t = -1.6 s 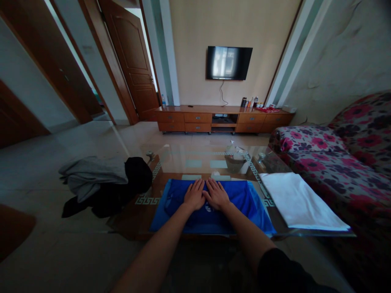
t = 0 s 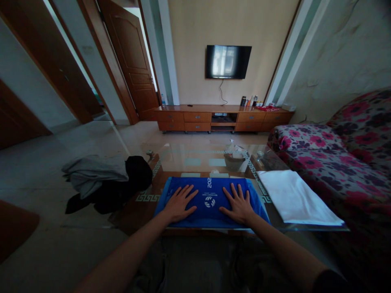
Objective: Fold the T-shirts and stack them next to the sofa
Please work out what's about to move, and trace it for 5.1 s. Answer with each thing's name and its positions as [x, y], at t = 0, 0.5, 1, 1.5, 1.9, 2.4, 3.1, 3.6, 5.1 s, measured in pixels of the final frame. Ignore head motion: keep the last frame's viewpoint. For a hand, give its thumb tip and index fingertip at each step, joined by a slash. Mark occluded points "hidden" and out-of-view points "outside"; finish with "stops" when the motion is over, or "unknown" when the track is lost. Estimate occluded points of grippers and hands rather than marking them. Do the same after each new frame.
blue T-shirt: [211, 203] [211, 203] [211, 203] [211, 203] [211, 203] [209, 203] [199, 201] [210, 200] [219, 200]
left hand: [196, 208]/[199, 191] [196, 203]/[199, 189] [184, 193]/[181, 182] [176, 188]/[173, 178] [174, 186]/[166, 179] unknown
right hand: [221, 208]/[225, 188] [224, 203]/[226, 188] [235, 195]/[240, 184] [238, 190]/[244, 181] [238, 189]/[244, 181] [239, 189]/[244, 182] [230, 191]/[232, 181] [209, 189]/[209, 188] [237, 181]/[234, 183]

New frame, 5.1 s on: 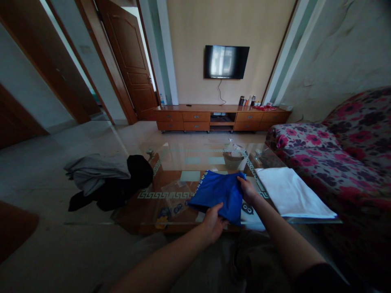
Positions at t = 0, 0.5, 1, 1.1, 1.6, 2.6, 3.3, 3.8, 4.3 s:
blue T-shirt: [219, 195] [219, 195] [220, 194] [220, 195] [219, 195] [214, 198] [211, 201] [207, 201] [216, 188]
left hand: [223, 204]/[222, 202] [218, 207]/[217, 205] [216, 205]/[216, 208] [211, 204]/[211, 207] [212, 212]/[217, 219] [199, 186]/[191, 170] [195, 177]/[196, 176] [195, 176]/[196, 176] [191, 171]/[193, 173]

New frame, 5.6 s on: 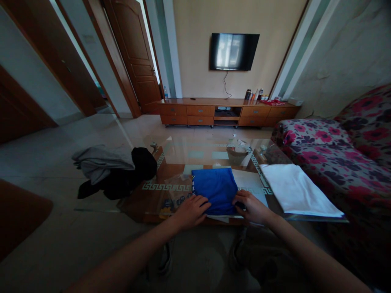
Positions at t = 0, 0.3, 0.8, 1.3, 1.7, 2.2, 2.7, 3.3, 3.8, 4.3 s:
blue T-shirt: [216, 190] [216, 191] [217, 192] [218, 194] [219, 194] [219, 194] [216, 194] [218, 192] [217, 193] [219, 200]
left hand: [206, 215]/[212, 206] [204, 213]/[212, 207] [208, 219]/[212, 215] [217, 207]/[215, 202] [223, 211]/[222, 192] [208, 190]/[203, 175] [208, 189]/[202, 174] [225, 210]/[226, 195] [239, 217]/[240, 213] [242, 223]/[245, 216]
right hand: [239, 209]/[233, 206] [242, 207]/[236, 205] [240, 218]/[240, 215] [226, 188]/[223, 183] [221, 189]/[224, 178] [223, 186]/[227, 176] [213, 196]/[215, 181] [234, 185]/[241, 179] [231, 188]/[235, 192] [230, 188]/[229, 189]

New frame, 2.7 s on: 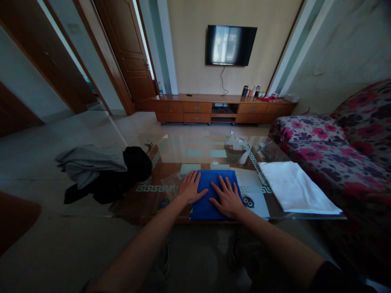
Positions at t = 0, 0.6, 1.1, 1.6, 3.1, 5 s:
blue T-shirt: [215, 195] [217, 193] [216, 195] [218, 202] [230, 204] [297, 185]
left hand: [207, 190]/[200, 174] [225, 212]/[226, 197] [240, 219]/[240, 216] [243, 226]/[245, 219] unknown
right hand: [212, 198]/[214, 182] [233, 185]/[240, 178] [231, 188]/[235, 193] [230, 189]/[228, 190] [247, 204]/[236, 175] [319, 178]/[295, 173]

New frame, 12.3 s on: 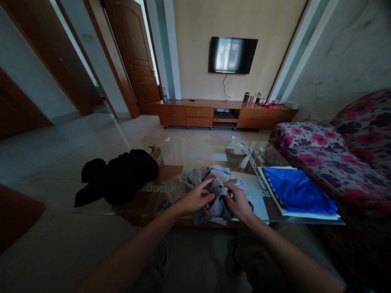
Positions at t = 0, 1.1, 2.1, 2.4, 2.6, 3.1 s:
gray T-shirt: [213, 194] [214, 222] [218, 246] [214, 222] [216, 218] [215, 214]
left hand: [216, 197]/[214, 179] [200, 202]/[212, 199] [90, 143]/[110, 144] [90, 145]/[103, 146] [98, 144]/[115, 142] [89, 151]/[102, 142]
right hand: [224, 192]/[219, 189] [229, 192]/[228, 195] unknown

